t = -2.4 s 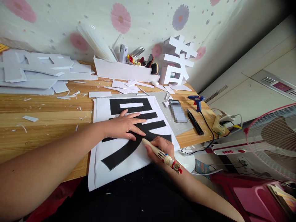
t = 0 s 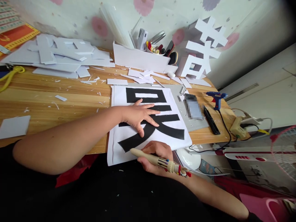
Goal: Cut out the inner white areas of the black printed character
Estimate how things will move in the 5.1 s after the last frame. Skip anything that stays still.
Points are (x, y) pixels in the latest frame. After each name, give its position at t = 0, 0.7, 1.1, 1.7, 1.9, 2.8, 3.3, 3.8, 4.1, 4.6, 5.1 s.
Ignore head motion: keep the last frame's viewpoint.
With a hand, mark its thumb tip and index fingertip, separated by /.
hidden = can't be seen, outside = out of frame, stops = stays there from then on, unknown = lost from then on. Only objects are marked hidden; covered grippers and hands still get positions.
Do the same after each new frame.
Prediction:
cream multicolor pen with red charm: (160, 162) (155, 165) (160, 163) (165, 161) (167, 160) (174, 153) (170, 145) (145, 145) (143, 145) (145, 143) (148, 142)
left hand: (142, 137)/(157, 127) (143, 138)/(157, 127) (143, 138)/(157, 128) (143, 137)/(157, 127) (144, 137)/(157, 127) (144, 137)/(158, 127) (143, 136)/(157, 127) (144, 133)/(158, 126) (146, 127)/(158, 124) stops
right hand: (139, 161)/(145, 158) (135, 162)/(142, 160) (141, 157)/(147, 157) (145, 155)/(149, 155) (147, 153)/(151, 154) (156, 143)/(161, 148) (148, 144)/(153, 144) (125, 146)/(131, 146) (123, 147)/(130, 147) (126, 145)/(136, 147) (129, 145)/(138, 148)

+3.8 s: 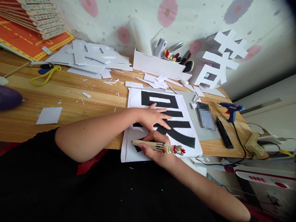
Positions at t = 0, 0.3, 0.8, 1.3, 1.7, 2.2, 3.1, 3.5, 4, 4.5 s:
cream multicolor pen with red charm: (158, 147) (156, 146) (159, 145) (161, 145) (162, 145) (159, 145) (162, 150) (166, 150) (169, 149) (169, 149)
left hand: (155, 135)/(169, 131) (158, 130)/(169, 128) (158, 131)/(169, 129) (157, 132)/(169, 129) (158, 132)/(168, 129) (159, 129)/(168, 117) (159, 116)/(162, 107) stops
right hand: (139, 145)/(144, 146) (137, 146)/(143, 147) (140, 144)/(149, 148) (143, 145)/(151, 149) (143, 146)/(150, 150) (140, 145)/(145, 145) (143, 146)/(147, 147) (147, 145)/(152, 147) (151, 143)/(156, 146) (150, 143)/(156, 146)

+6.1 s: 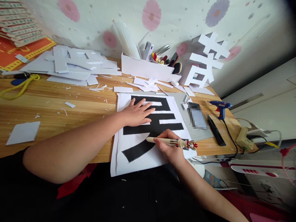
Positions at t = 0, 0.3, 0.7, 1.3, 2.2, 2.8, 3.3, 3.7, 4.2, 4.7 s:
cream multicolor pen with red charm: (172, 142) (173, 141) (174, 138) (175, 135) (144, 126) (145, 126) (153, 124) (158, 123) (164, 123) (169, 123)
right hand: (154, 139)/(159, 143) (156, 136)/(161, 141) (158, 132)/(163, 137) (160, 129)/(166, 135) (127, 128)/(138, 131) (129, 128)/(140, 131) (137, 126)/(146, 129) (143, 126)/(151, 128) (149, 125)/(156, 127) (155, 125)/(162, 127)

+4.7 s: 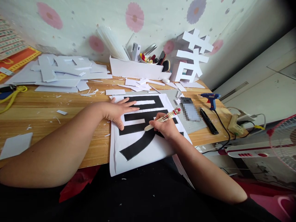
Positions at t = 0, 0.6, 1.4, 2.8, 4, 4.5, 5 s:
cream multicolor pen with red charm: (162, 119) (164, 119) (139, 118) (140, 119) (144, 116) (152, 114) (160, 113)
right hand: (149, 122)/(156, 124) (151, 122)/(157, 122) (122, 121)/(131, 122) (123, 123)/(132, 124) (129, 120)/(137, 121) (139, 117)/(146, 119) (147, 115)/(154, 117)

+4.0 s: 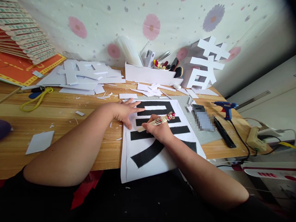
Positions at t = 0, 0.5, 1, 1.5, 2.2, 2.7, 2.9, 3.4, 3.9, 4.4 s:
cream multicolor pen with red charm: (157, 122) (165, 121) (173, 120) (176, 120) (176, 121) (172, 115) (158, 115) (155, 117) (159, 117) (167, 116)
left hand: (129, 129)/(143, 110) (128, 128)/(142, 109) (128, 128)/(142, 109) (128, 129)/(142, 109) (128, 129)/(142, 109) (128, 129)/(142, 109) (128, 128)/(142, 110) (134, 126)/(143, 110) (132, 126)/(143, 110) unknown
right hand: (142, 125)/(149, 127) (151, 123)/(158, 125) (160, 121)/(166, 124) (163, 120)/(169, 123) (163, 120)/(168, 124) (158, 116)/(164, 118) (144, 117)/(152, 119) (141, 119)/(149, 121) (146, 118)/(153, 121) (155, 118)/(162, 120)

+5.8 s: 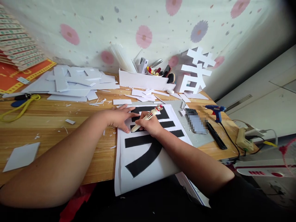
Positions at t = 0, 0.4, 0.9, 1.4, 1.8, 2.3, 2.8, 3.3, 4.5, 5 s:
cream multicolor pen with red charm: (147, 118) (147, 119) (147, 118) (150, 115) (148, 116) (151, 116) (159, 115) (164, 115) (169, 114) (173, 116)
left hand: (128, 134)/(138, 116) (128, 134)/(138, 117) (127, 135)/(138, 117) (127, 133)/(139, 116) (128, 128)/(137, 117) (127, 127)/(137, 116) stops
right hand: (135, 122)/(141, 122) (135, 123)/(141, 124) (135, 120)/(141, 120) (138, 115)/(144, 119) (135, 118)/(142, 120) (140, 117)/(147, 119) (148, 116)/(155, 118) (154, 116)/(160, 117) (160, 113)/(165, 116) (162, 114)/(167, 118)

